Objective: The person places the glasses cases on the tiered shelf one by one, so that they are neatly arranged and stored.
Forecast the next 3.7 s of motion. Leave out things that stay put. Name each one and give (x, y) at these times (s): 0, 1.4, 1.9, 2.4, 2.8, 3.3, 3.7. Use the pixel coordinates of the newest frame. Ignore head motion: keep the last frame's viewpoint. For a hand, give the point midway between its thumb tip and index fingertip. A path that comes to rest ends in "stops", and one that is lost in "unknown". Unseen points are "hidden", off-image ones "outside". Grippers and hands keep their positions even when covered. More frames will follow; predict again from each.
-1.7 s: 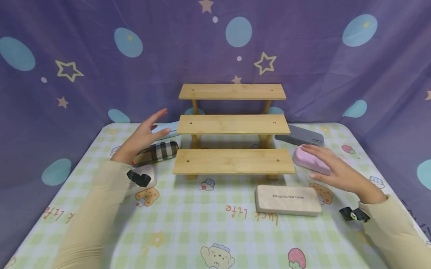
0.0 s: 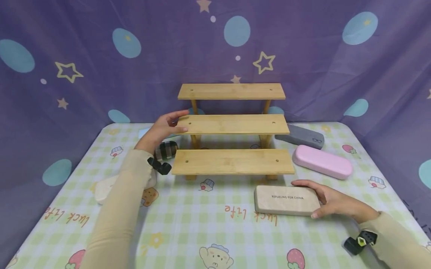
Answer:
beige glasses case with printed text: (287, 200) (287, 208) (281, 205) (273, 173) (270, 141) (264, 116) (259, 98)
right hand: (297, 197) (296, 204) (292, 200) (285, 170) (282, 140) (274, 114) (269, 96)

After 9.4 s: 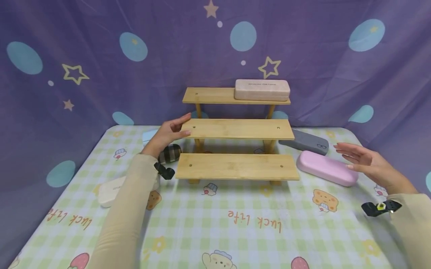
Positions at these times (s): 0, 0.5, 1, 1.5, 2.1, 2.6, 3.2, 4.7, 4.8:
pink glasses case: (327, 168) (327, 168) (327, 168) (330, 168) (329, 166) (325, 163) (332, 142) (258, 96) (252, 94)
right hand: (338, 155) (347, 161) (339, 168) (334, 170) (335, 172) (335, 168) (348, 148) (269, 95) (264, 93)

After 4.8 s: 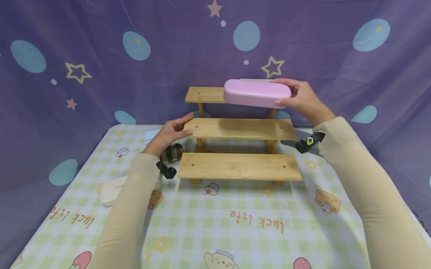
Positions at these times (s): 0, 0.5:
pink glasses case: (257, 93) (232, 87)
right hand: (267, 92) (242, 85)

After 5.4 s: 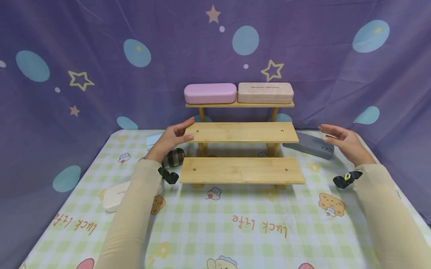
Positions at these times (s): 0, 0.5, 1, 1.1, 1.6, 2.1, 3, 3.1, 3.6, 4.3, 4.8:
gray glasses case with glasses logo: (310, 144) (310, 144) (309, 145) (309, 145) (310, 144) (309, 145) (313, 143) (314, 143) (318, 140) (324, 134) (325, 125)
right hand: (316, 132) (320, 139) (317, 141) (317, 142) (316, 145) (314, 148) (318, 145) (319, 145) (324, 142) (331, 137) (334, 129)

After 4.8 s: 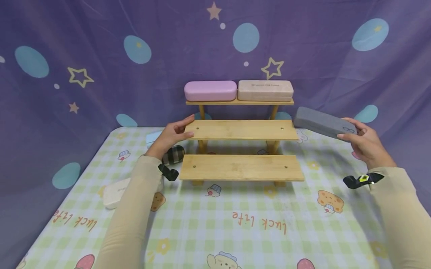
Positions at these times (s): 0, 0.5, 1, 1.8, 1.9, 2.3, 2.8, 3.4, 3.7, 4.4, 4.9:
gray glasses case with glasses logo: (325, 123) (315, 121) (295, 119) (271, 120) (270, 121) (270, 123) stops
left hand: (188, 125) (189, 125) (189, 125) (189, 125) (189, 125) (189, 125) (189, 125) (189, 125) (189, 125) (188, 125) (176, 131)
right hand: (334, 127) (324, 122) (304, 121) (280, 120) (278, 120) (277, 121) (275, 122) (275, 122) (276, 122) (290, 124) (300, 137)

